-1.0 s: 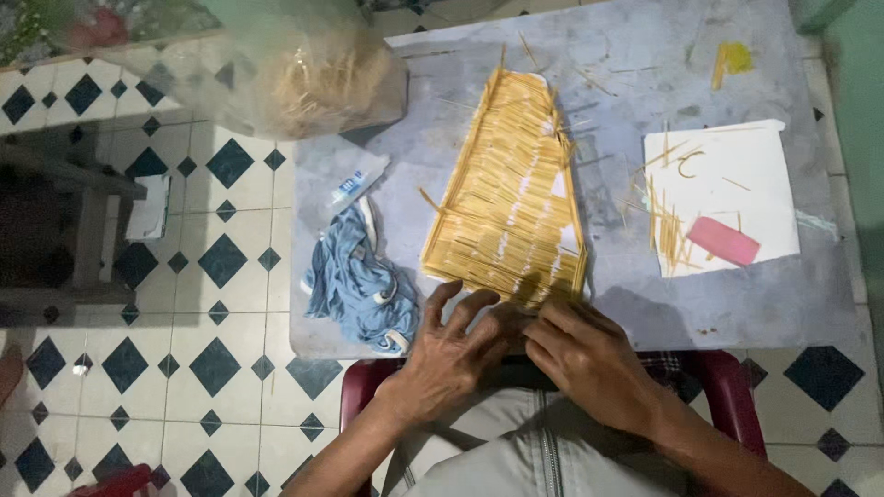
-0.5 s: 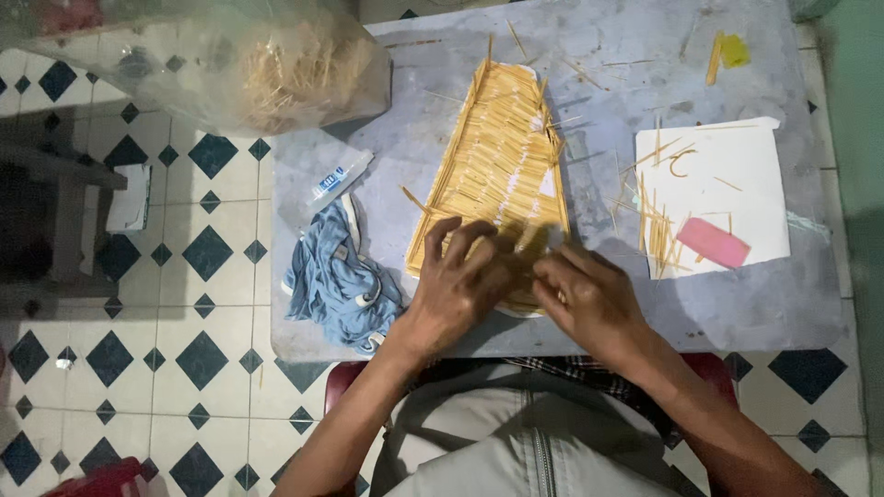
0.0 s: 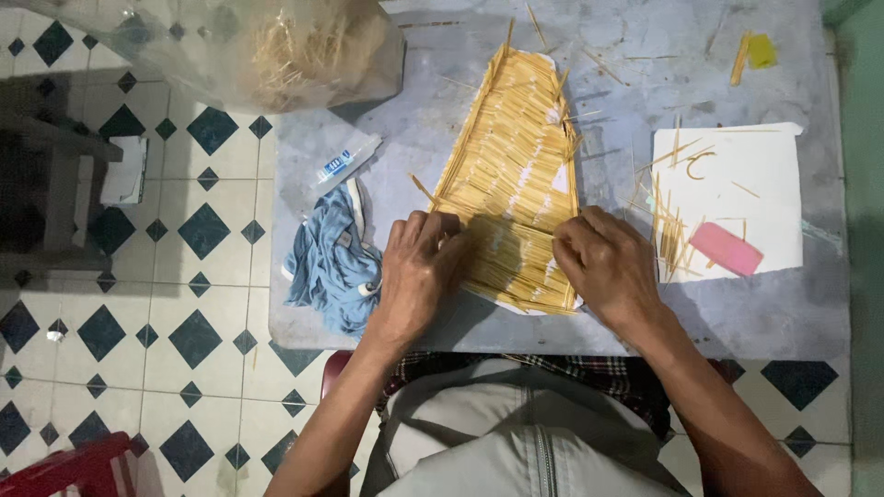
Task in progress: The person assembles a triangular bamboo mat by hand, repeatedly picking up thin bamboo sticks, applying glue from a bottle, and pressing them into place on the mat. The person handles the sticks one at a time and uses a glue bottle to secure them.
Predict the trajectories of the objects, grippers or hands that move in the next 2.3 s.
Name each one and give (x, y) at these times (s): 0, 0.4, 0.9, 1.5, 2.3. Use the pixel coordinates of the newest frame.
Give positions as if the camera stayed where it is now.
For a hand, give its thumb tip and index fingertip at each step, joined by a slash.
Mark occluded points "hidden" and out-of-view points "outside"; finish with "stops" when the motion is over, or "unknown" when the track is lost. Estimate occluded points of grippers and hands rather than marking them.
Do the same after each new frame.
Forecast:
thin bamboo stick: (506, 220) (503, 226) (526, 235) hidden hidden
left hand: (465, 242)/(467, 248) (461, 249)/(464, 252) (508, 221)/(510, 218) (515, 224)/(502, 231) (510, 220)/(504, 233)

